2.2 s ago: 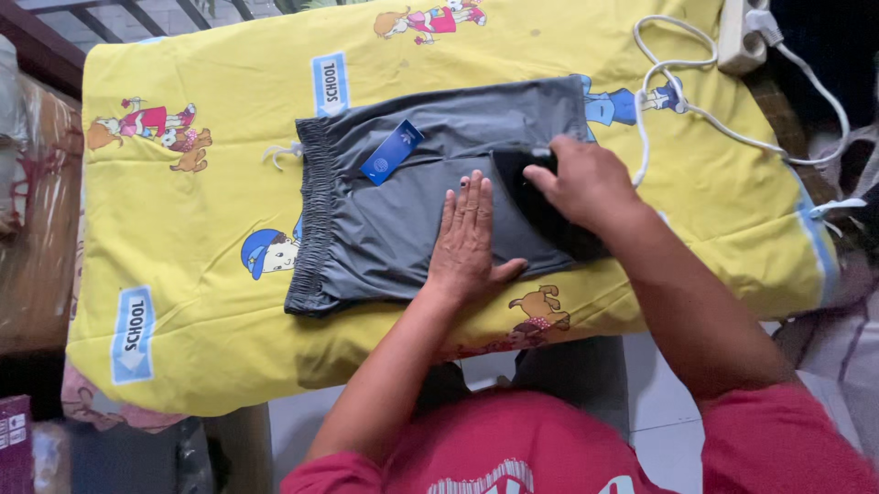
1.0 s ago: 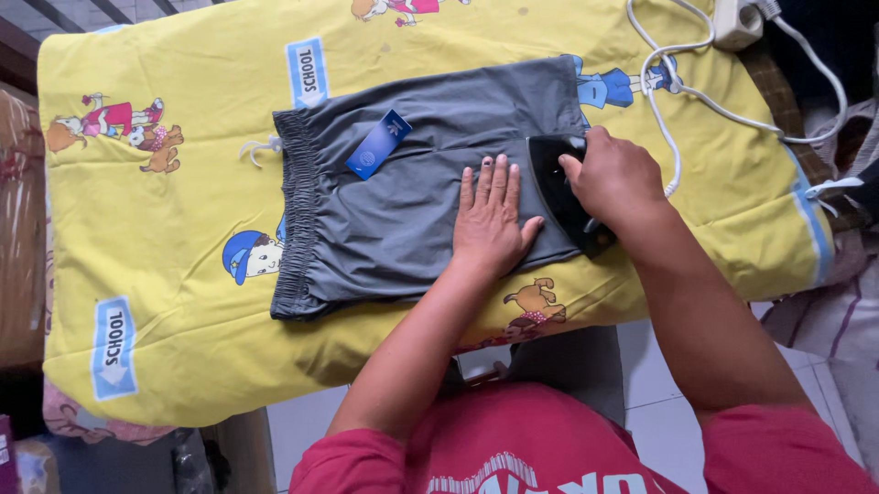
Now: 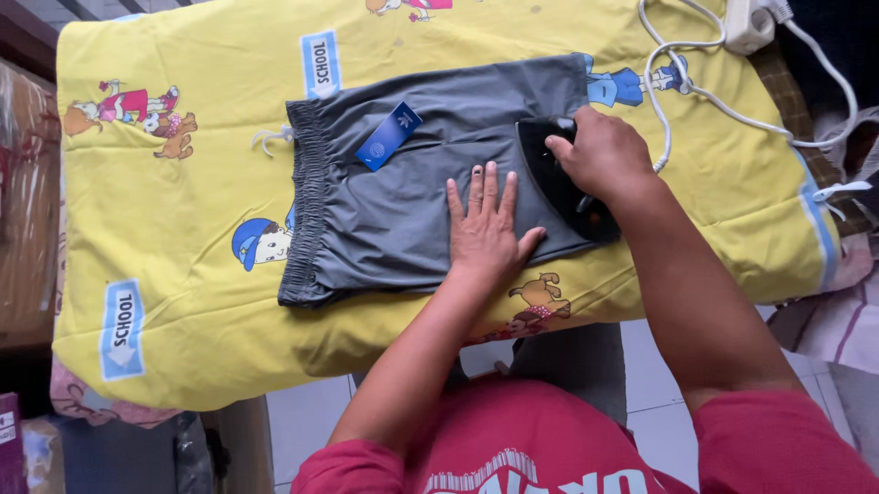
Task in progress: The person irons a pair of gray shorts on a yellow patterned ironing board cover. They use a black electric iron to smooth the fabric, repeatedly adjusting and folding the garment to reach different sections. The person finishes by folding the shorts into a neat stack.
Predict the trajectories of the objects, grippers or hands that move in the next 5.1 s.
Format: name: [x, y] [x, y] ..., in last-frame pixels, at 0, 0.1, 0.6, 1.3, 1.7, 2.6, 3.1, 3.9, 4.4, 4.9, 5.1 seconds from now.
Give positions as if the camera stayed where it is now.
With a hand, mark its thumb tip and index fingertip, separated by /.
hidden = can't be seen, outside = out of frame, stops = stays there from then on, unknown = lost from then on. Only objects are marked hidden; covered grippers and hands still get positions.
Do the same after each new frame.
black electric iron: [566, 178] [566, 187] [558, 188] [548, 188] [534, 192] [495, 212] [481, 214] [455, 230] [442, 233] [437, 238] [428, 236]
left hand: [546, 232]/[511, 176] [544, 233]/[511, 176] [545, 234]/[512, 177] [516, 227]/[468, 174] [503, 222]/[466, 174] [470, 217]/[431, 178] [472, 217]/[426, 178] [356, 273]/[350, 228] [320, 284]/[320, 275] [312, 292]/[306, 290] [355, 283]/[357, 261]
right hand: [552, 139]/[580, 129] [551, 152]/[580, 143] [546, 157]/[574, 147] [533, 158]/[562, 149] [518, 164]/[543, 149] [478, 190]/[499, 171] [460, 192]/[486, 175] [436, 212]/[461, 196] [421, 217]/[442, 200] [418, 224]/[438, 207] [408, 222]/[432, 203]

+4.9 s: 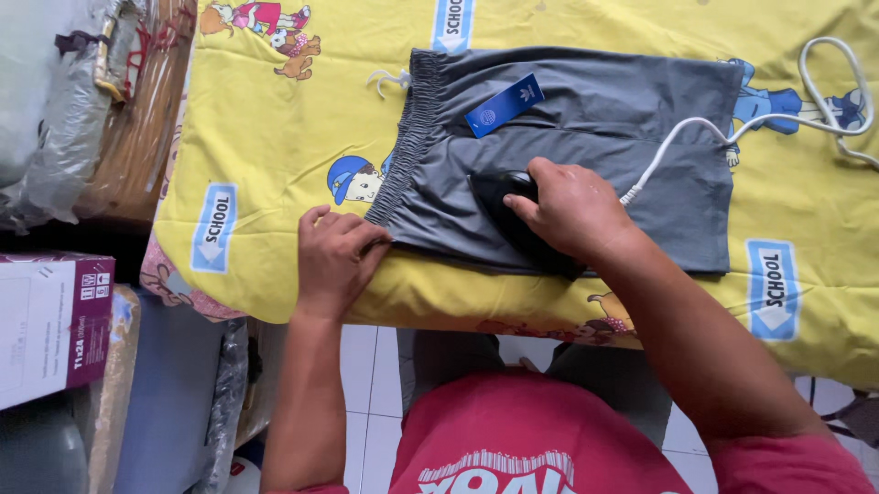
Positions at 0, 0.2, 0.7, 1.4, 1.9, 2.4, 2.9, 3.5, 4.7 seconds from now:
black electric iron: [527, 220] [519, 215] [512, 230] [479, 236] [454, 233] [504, 229] [491, 198] [504, 195] [440, 194]
left hand: [390, 241]/[388, 238] [434, 243]/[444, 223] [424, 242]/[424, 247] [404, 253]/[406, 231] [375, 232]/[372, 200] [465, 223]/[442, 179] [489, 235]/[454, 184] [490, 233]/[457, 186] [430, 235]/[368, 196]
right hand: [514, 201]/[537, 189] [504, 197]/[532, 183] [495, 225]/[515, 207] [464, 237]/[483, 218] [431, 234]/[448, 216] [492, 225]/[516, 209] [471, 174]/[501, 163] [486, 171]/[515, 160] [414, 174]/[437, 156]

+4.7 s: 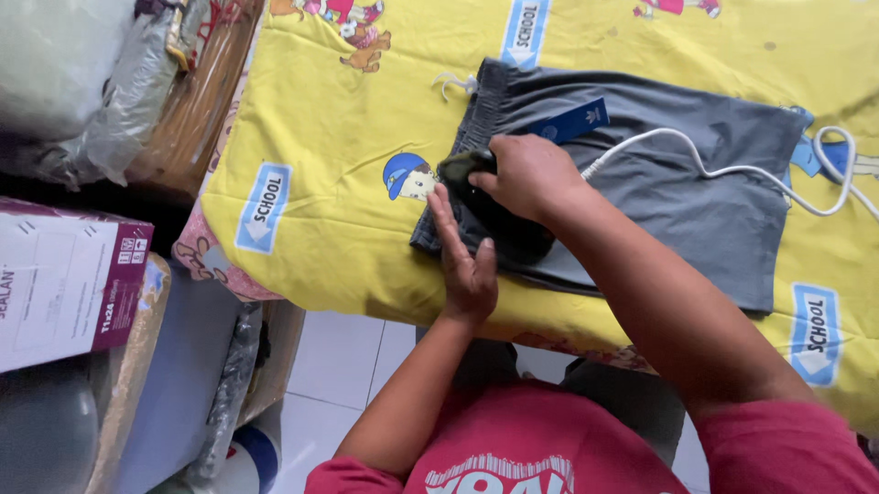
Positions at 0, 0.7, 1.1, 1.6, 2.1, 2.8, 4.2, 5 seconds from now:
black electric iron: [499, 202] [479, 220] [466, 221] [610, 241] [654, 186] [682, 189] [675, 165] [683, 163]
left hand: [489, 242]/[433, 195] [408, 238]/[367, 203] [412, 246]/[372, 201] [590, 200]/[595, 151] [620, 251]/[599, 180] [626, 246]/[608, 164] [585, 167]/[602, 129] [588, 136]/[599, 127]
right hand: [477, 179]/[500, 164] [459, 200]/[481, 188] [441, 210]/[464, 190] [596, 224]/[612, 210] [639, 169]/[674, 166] [677, 158]/[710, 149] [665, 133]/[702, 133] [676, 131]/[713, 126]

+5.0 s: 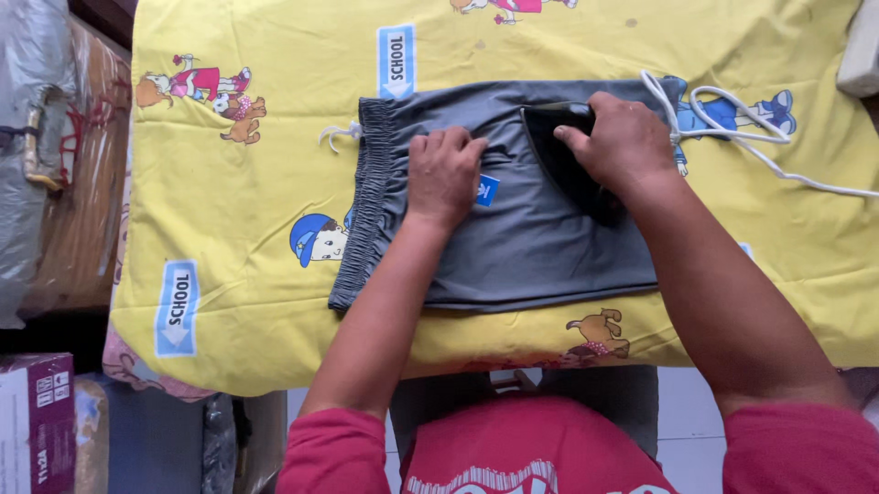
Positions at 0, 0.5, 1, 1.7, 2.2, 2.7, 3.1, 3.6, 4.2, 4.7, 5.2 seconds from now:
black electric iron: [575, 158] [574, 159] [573, 158] [571, 159] [568, 154] [566, 154] [566, 154] [570, 154] [614, 155] [656, 148] [664, 138]
left hand: [477, 155]/[485, 143] [484, 147]/[477, 147] [492, 203]/[487, 157] [479, 200]/[482, 157] [467, 208]/[479, 152] [467, 167]/[470, 165] [487, 173]/[487, 157] [487, 149]/[488, 140] [490, 159]/[482, 159] [489, 153]/[489, 154] [480, 156]/[482, 162]
right hand: [558, 130]/[593, 115] [563, 131]/[591, 119] [556, 130]/[591, 123] [555, 131]/[590, 122] [550, 126]/[584, 118] [550, 127]/[586, 118] [552, 126]/[586, 118] [552, 128]/[588, 121] [595, 122]/[630, 122] [648, 116]/[681, 112] [659, 105]/[690, 103]

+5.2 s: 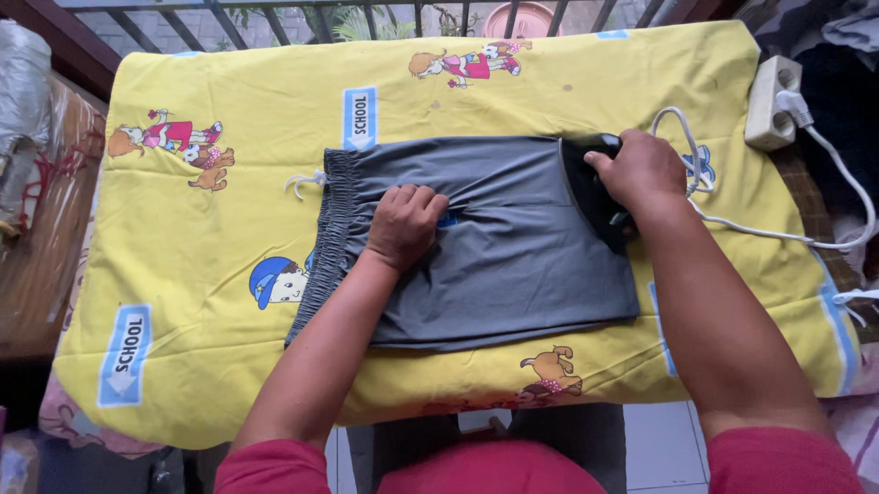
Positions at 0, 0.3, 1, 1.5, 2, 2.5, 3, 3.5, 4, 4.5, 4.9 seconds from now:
black electric iron: [602, 187] [598, 185] [591, 175] [591, 175] [589, 176] [580, 179] [512, 182] [474, 174] [452, 171] [453, 182] [412, 181]
left hand: [434, 202]/[437, 208] [431, 211]/[433, 196] [432, 193]/[436, 189] [434, 189]/[432, 196] [422, 209]/[425, 201] [439, 225]/[438, 204] [444, 237]/[443, 199] [420, 223]/[365, 175] [420, 225]/[352, 165] [418, 225]/[339, 159] [412, 223]/[323, 161]
right hand: [593, 158]/[621, 156] [590, 159]/[617, 157] [579, 152]/[602, 146] [575, 151]/[600, 146] [576, 156]/[601, 149] [560, 178]/[572, 156] [488, 178]/[497, 158] [446, 166]/[460, 149] [428, 162]/[443, 145] [425, 178]/[441, 158] [389, 181]/[402, 160]

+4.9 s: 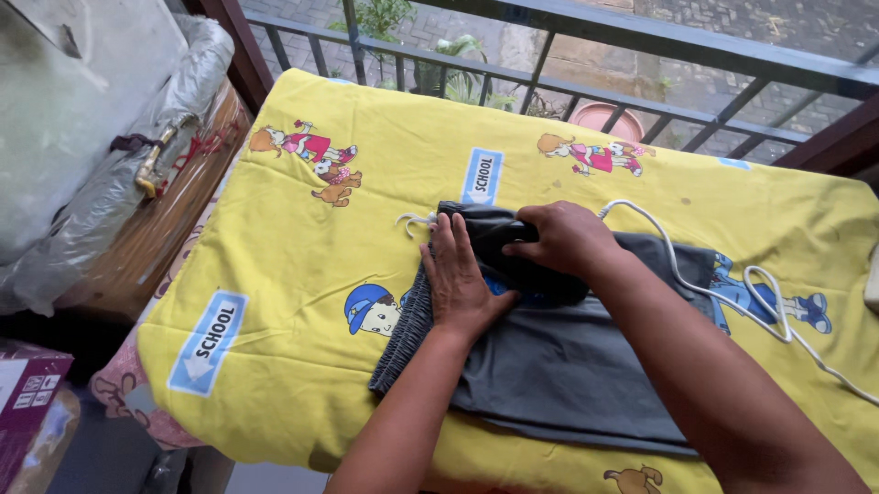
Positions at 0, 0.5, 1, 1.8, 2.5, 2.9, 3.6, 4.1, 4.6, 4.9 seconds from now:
black electric iron: [530, 255] [505, 246] [561, 259] [667, 278] [717, 348] [734, 398] [765, 406] [792, 416] [800, 426] [753, 472]
gray shorts with blue tag: [554, 331] [554, 331] [554, 331] [554, 331] [554, 331] [554, 331] [555, 325] [531, 315] [540, 316] [541, 320]
left hand: [516, 295]/[456, 215] [496, 288]/[450, 218] [500, 291]/[482, 237] [622, 311]/[613, 257] [642, 340]/[622, 282] [670, 383]/[677, 361] [685, 399]/[672, 391] [592, 303]/[598, 304] [606, 302]/[619, 307] [644, 342]/[621, 306]
right hand: [510, 250]/[523, 233] [486, 236]/[498, 220] [534, 240]/[555, 228] [646, 253]/[666, 247] [715, 310]/[742, 319] [734, 364]/[763, 369] [772, 370]/[797, 379] [791, 381]/[797, 406] [806, 385]/[823, 397] [738, 425]/[743, 424]

